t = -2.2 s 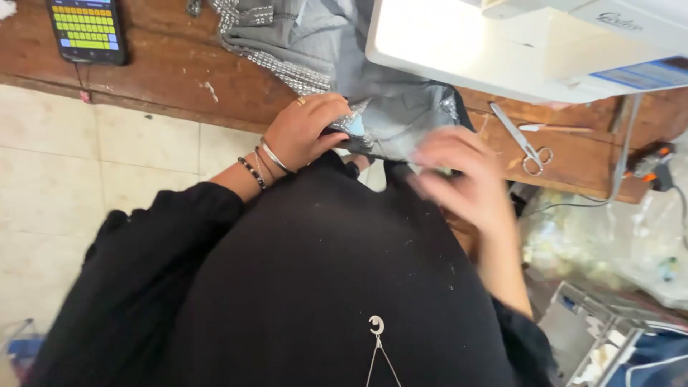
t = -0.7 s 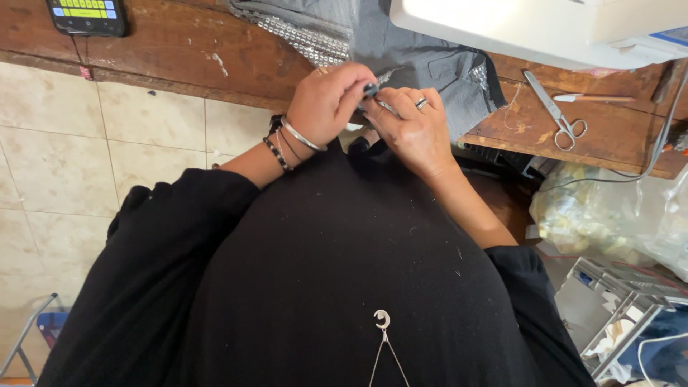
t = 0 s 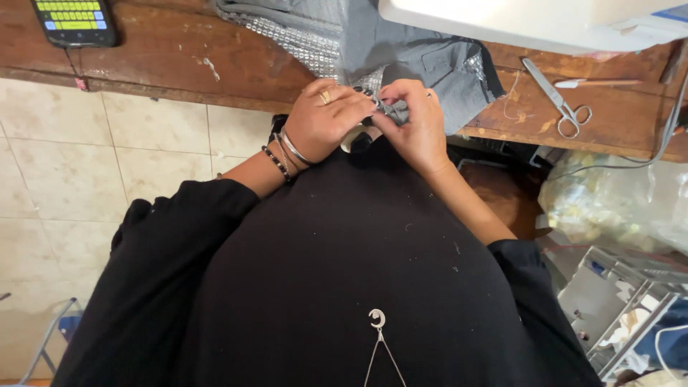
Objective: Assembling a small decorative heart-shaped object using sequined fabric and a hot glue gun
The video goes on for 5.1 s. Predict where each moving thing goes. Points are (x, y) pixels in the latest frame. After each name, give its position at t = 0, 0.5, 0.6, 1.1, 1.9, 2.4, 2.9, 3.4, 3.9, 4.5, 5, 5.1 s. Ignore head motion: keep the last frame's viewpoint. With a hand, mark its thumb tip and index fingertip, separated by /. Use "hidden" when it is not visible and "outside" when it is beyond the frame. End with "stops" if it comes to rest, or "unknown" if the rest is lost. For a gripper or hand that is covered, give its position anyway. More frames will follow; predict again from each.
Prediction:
small gray sequined fabric piece: (373, 95) (377, 94) (381, 92) (382, 94) (384, 88) (364, 87) (348, 82) (350, 91) (354, 105) (351, 102) (360, 104) (362, 110)
light blue foam piece: hidden hidden hidden hidden (365, 104) (356, 96) (353, 93) (354, 93) (355, 91) (349, 90) (359, 92) (360, 93)
left hand: (370, 114)/(374, 104) (372, 109)/(380, 100) (373, 110)/(381, 99) (363, 106)/(381, 95) (355, 94)/(366, 69) (347, 109)/(344, 100) (352, 122)/(346, 118) (339, 105)/(341, 108) (339, 101)/(339, 102) (330, 94)/(322, 101) (362, 105)/(351, 95) (360, 105)/(351, 95)
right hand: (369, 109)/(388, 97) (369, 110)/(382, 100) (368, 110)/(379, 103) (374, 112)/(382, 105) (368, 109)/(372, 109) (369, 104)/(364, 111) (352, 118)/(355, 107) (360, 108)/(359, 106) (369, 103)/(369, 99) (362, 95)/(364, 94) (361, 100)/(365, 98) (364, 104)/(364, 89)

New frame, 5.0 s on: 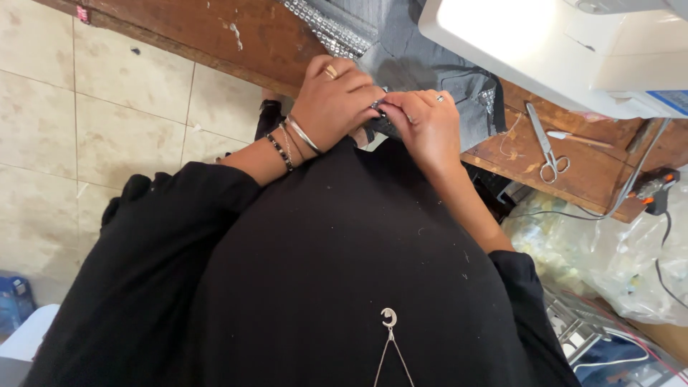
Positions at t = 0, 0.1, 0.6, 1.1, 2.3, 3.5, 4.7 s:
small gray sequined fabric piece: (384, 108) (384, 114) (385, 110) (383, 109) (365, 91) (359, 91) (367, 92)
left hand: (388, 109)/(377, 97) (383, 109)/(376, 97) (385, 103)/(374, 102) (375, 107)/(373, 96) (376, 141)/(382, 127) (368, 128)/(381, 114) (369, 123)/(382, 112)
right hand: (384, 104)/(387, 104) (386, 109)/(390, 94) (382, 114)/(392, 120) (390, 101)/(390, 97) (391, 101)/(387, 96) (386, 79)/(385, 62) (383, 102)/(380, 101)

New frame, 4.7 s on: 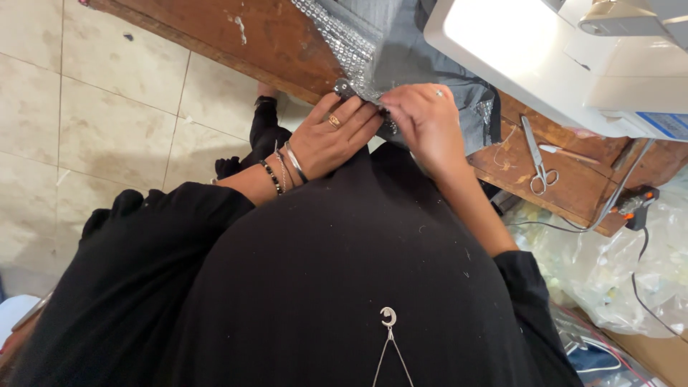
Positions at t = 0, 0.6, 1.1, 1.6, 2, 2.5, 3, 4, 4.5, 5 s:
small gray sequined fabric piece: (371, 95) (384, 99) (391, 103) (387, 100) (388, 98) (405, 104) (397, 103) (395, 104) (396, 104) (375, 105)
left hand: (371, 126)/(384, 115) (369, 123)/(381, 116) (365, 111)/(368, 113) (356, 80)/(356, 93) (384, 122)/(384, 116) (392, 115)/(392, 111) (393, 125)/(402, 120) (390, 125)/(406, 114) (381, 127)/(407, 113) (350, 109)/(368, 93)
right hand: (386, 105)/(383, 104) (392, 114)/(391, 114) (397, 113)/(390, 115) (394, 111)/(390, 112) (389, 114)/(386, 113) (398, 129)/(390, 125) (395, 125)/(388, 131) (399, 125)/(388, 124) (397, 120)/(407, 113) (384, 111)/(381, 112)

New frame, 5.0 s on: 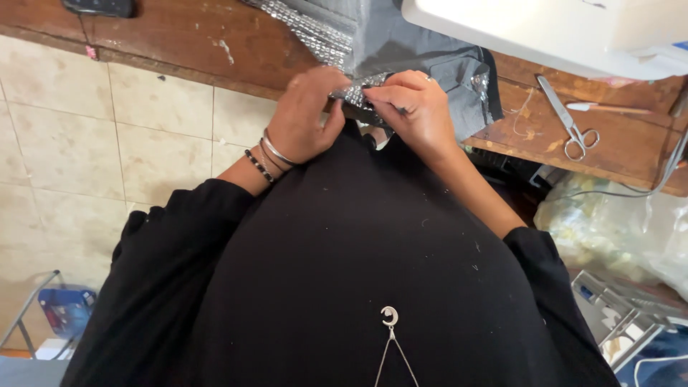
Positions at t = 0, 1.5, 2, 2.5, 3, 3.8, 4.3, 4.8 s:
small gray sequined fabric piece: (359, 94) (365, 88) (369, 93) (376, 97) (380, 100) (426, 113) outside outside
silver scissors: (565, 119) (565, 119) (565, 119) (565, 119) (565, 119) (556, 122) (574, 194) (655, 238)
left hand: (336, 102)/(348, 83) (358, 116)/(362, 103) (367, 117)/(366, 106) (374, 111)/(365, 109) (365, 106)/(359, 105) (387, 119)/(386, 106) (682, 215)/(675, 203) outside
right hand: (370, 97)/(367, 99) (367, 117)/(372, 97) (380, 106)/(380, 98) (384, 96)/(391, 97) (395, 81)/(393, 60) (571, 156)/(583, 133) (559, 227)/(569, 225) (647, 305)/(599, 228)

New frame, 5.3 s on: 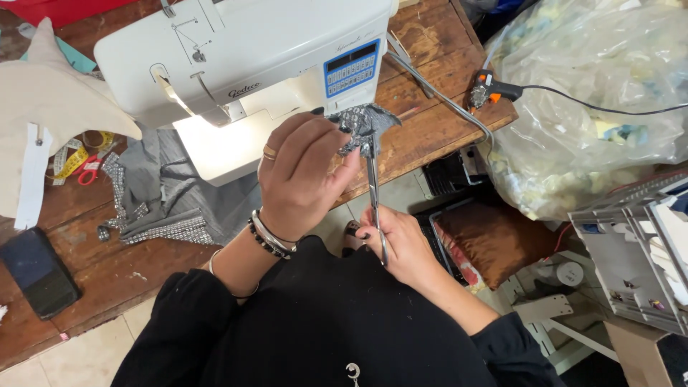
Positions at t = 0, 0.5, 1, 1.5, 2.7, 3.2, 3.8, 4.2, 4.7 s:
small gray sequined fabric piece: (363, 126) (357, 132) (337, 141) (332, 135) (386, 148) (442, 118) (440, 135) (456, 139) (428, 130)
silver scissors: (374, 193) (377, 186) (377, 173) (382, 173) (401, 134) (401, 134) (401, 134) (401, 134) (376, 139)
orange pen with white cap: (404, 114) (404, 114) (404, 114) (404, 114) (404, 114) (404, 114) (404, 114) (404, 114) (385, 118)
left hand: (354, 136)/(345, 137) (348, 139)/(338, 134) (339, 144)/(326, 130) (336, 136)/(326, 124) (380, 152)/(372, 132) (445, 123)/(439, 105) (446, 139)/(435, 127) (462, 147)/(454, 136) (430, 146)/(418, 137)
right hand: (358, 227)/(367, 232) (360, 223)/(366, 224) (364, 212)/(377, 214) (374, 209)/(384, 220) (411, 145)/(419, 134) (455, 130)/(462, 122) (450, 140)/(446, 130) (465, 153)/(466, 140) (406, 138)/(399, 128)

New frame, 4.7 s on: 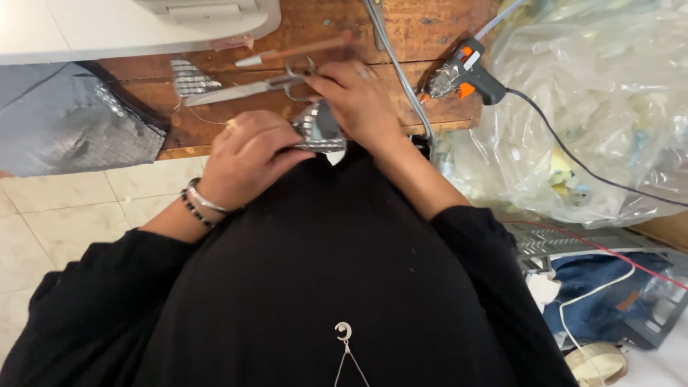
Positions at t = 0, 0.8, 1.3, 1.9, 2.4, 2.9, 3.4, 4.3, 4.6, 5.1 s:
small gray sequined fabric piece: (319, 128) (366, 110) (354, 87) (359, 99) (354, 102) (352, 100) (355, 101) stops
light blue foam piece: hidden hidden (361, 111) (364, 103) (360, 99) (359, 99) (362, 99) (365, 94) stops
silver scissors: (263, 86) (248, 80) stops
black and orange hot glue gun: (463, 73) (463, 73) (463, 73) (463, 73) (463, 73) (545, 87) (499, 118) (407, 123) (402, 119) (408, 116)
orange pen with white cap: (296, 52) (286, 36) stops
left hand: (313, 153)/(297, 135) (349, 108)/(357, 97) (351, 99)/(363, 101) (351, 112)/(365, 101) (343, 105)/(347, 89) (343, 103)/(347, 87) (345, 105)/(348, 82) (349, 105)/(354, 75) (350, 106)/(351, 72) (349, 106)/(351, 70)
right hand: (316, 97)/(308, 79) (372, 127)/(381, 122) (374, 121)/(378, 122) (367, 154)/(372, 147) (471, 101)/(486, 65) (517, 131)/(528, 108) (490, 150)/(467, 118) (402, 143)/(394, 161) (395, 135)/(392, 146) (401, 132)/(407, 134)

